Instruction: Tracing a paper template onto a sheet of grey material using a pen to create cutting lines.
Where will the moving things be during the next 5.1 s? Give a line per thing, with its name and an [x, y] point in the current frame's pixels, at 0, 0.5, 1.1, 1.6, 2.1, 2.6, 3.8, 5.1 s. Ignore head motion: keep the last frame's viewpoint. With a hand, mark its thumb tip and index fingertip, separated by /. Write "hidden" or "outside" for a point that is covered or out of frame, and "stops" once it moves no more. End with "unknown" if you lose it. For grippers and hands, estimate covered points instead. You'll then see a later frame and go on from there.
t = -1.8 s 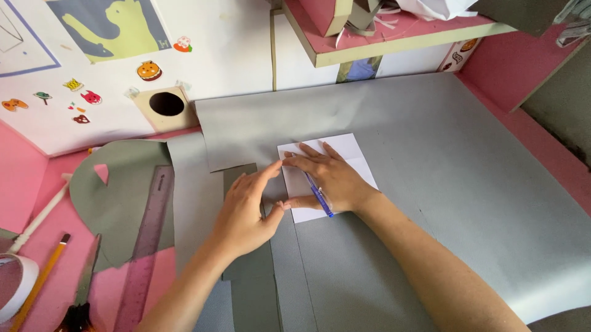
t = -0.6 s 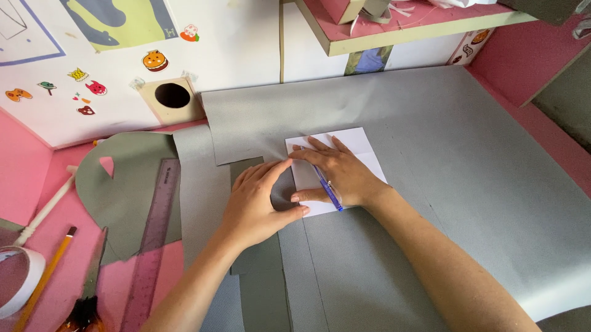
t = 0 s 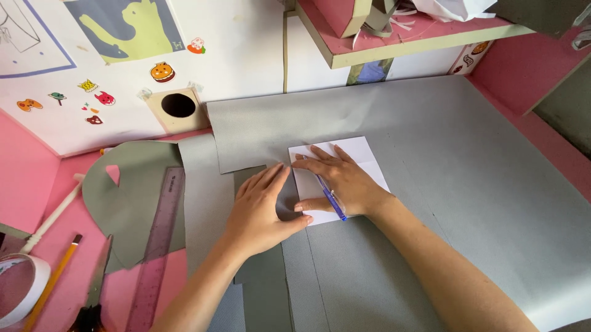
blue ballpoint pen: [329, 193] [327, 193] [328, 193] [328, 192] [327, 191] [327, 192] [319, 122] [316, 124]
right hand: [294, 211]/[291, 165] [293, 211]/[292, 165] [294, 210]/[291, 160] [293, 211]/[291, 160] [292, 211]/[291, 159] [292, 213]/[290, 160] [286, 135]/[297, 143] [292, 135]/[297, 143]

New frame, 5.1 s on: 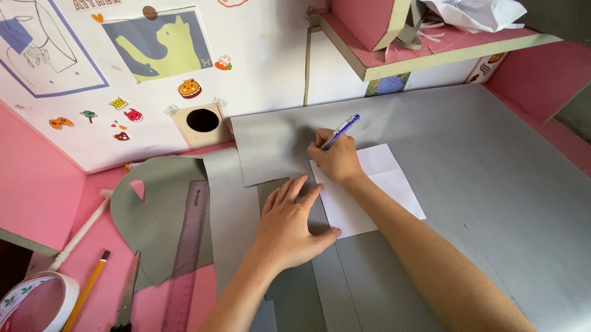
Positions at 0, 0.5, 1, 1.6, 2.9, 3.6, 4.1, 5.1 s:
white square paper template: [365, 190] [365, 190] [365, 190] [365, 190] [417, 292] [434, 287] [433, 285] [438, 286]
blue ballpoint pen: [337, 135] [338, 135] [337, 136] [354, 149] outside [584, 258] outside outside
left hand: [336, 234]/[319, 189] [337, 234]/[318, 188] [339, 235]/[319, 189] [338, 239]/[318, 192] [342, 269]/[310, 202] outside/[482, 277] outside/[482, 271] outside/[483, 271]
right hand: [313, 146]/[318, 154] [309, 148]/[318, 154] [314, 144]/[320, 151] [322, 125]/[322, 145] outside/[438, 285] [586, 222]/[519, 207] outside/[533, 221] [552, 231]/[543, 246]

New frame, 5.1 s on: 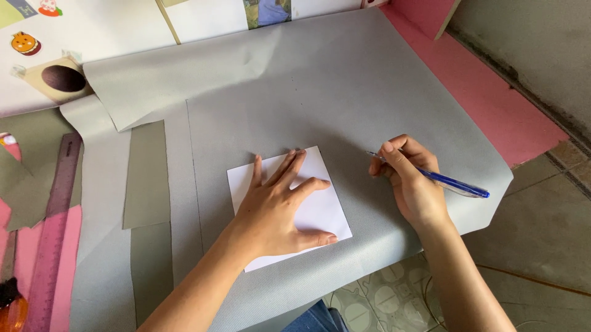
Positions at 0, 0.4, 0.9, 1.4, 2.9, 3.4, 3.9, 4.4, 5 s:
blue ballpoint pen: [428, 173] [430, 174] [401, 156] [373, 120] [396, 203] [395, 207] [401, 196] [400, 204] [400, 205]
right hand: [386, 142]/[382, 157] [387, 144]/[384, 152] [352, 148]/[359, 145] [329, 137]/[344, 148] [349, 220]/[374, 227] [344, 223]/[371, 228] [349, 212]/[374, 219] [347, 212]/[379, 221] [349, 213]/[380, 223]

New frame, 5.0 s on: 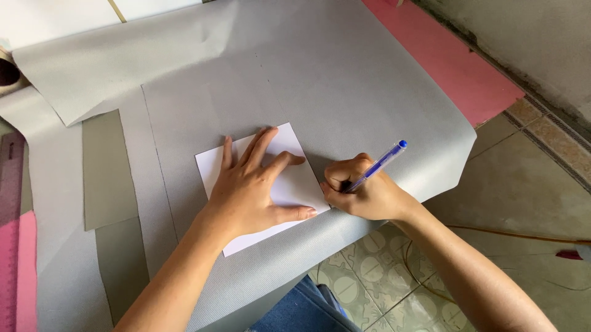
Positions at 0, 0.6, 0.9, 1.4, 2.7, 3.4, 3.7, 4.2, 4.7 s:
white square paper template: [261, 185] [255, 182] [225, 118] [228, 92] stops
blue ballpoint pen: [371, 172] [381, 153] [383, 160] [348, 51] [297, 21] stops
left hand: [312, 215]/[297, 164] [305, 209]/[290, 160] [273, 142]/[263, 89] [277, 103]/[259, 66] [276, 110]/[260, 68] stops
right hand: [324, 186]/[354, 191] [323, 166]/[354, 179] [325, 174]/[344, 184] [293, 76]/[311, 91] [254, 23]/[268, 24] stops

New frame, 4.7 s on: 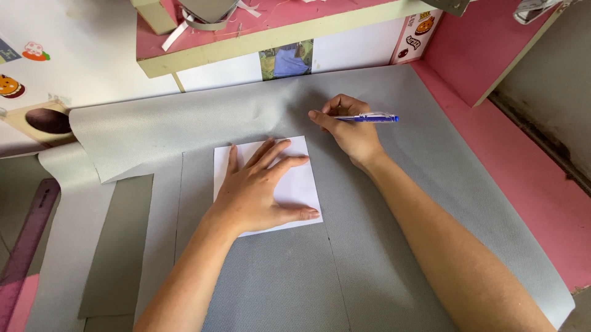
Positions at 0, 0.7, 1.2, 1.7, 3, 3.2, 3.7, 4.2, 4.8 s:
white square paper template: [265, 185] [265, 186] [265, 185] [274, 237] [279, 318] [281, 320] [278, 326] outside outside
blue ballpoint pen: [358, 118] [359, 119] [360, 118] [359, 118] [358, 118] [357, 119] [347, 131] [416, 225] [369, 224]
left hand: [315, 216]/[307, 163] [316, 217]/[307, 162] [315, 219]/[306, 163] [331, 283]/[319, 209] outside/[331, 283] outside/[332, 282] outside/[331, 289] outside/[328, 287] outside/[324, 307]
right hand: [310, 113]/[326, 117] [310, 114]/[325, 118] [310, 115]/[325, 118] [308, 115]/[324, 119] [309, 117]/[326, 120] [309, 118]/[325, 121] [305, 121]/[317, 132] [344, 218]/[352, 234] [325, 220]/[338, 236]

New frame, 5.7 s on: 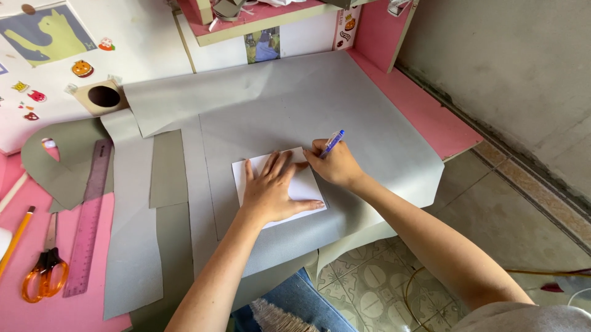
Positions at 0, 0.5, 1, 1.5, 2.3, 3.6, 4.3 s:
white square paper template: [278, 188] [278, 188] [278, 188] [278, 188] [260, 123] [262, 119] [268, 133]
blue ballpoint pen: [330, 147] [340, 172] [340, 173] [316, 128] [349, 123] [311, 86] [315, 83]
left hand: [326, 205]/[302, 167] [323, 206]/[306, 166] [323, 206]/[307, 165] [327, 204]/[303, 168] [296, 136]/[284, 111] [297, 137]/[286, 108] [307, 150]/[293, 121]
right hand: [308, 155]/[319, 162] [319, 181]/[331, 188] [324, 187]/[336, 196] [305, 142]/[313, 151] [317, 118]/[322, 135] [285, 83]/[291, 91] [287, 82]/[293, 90]

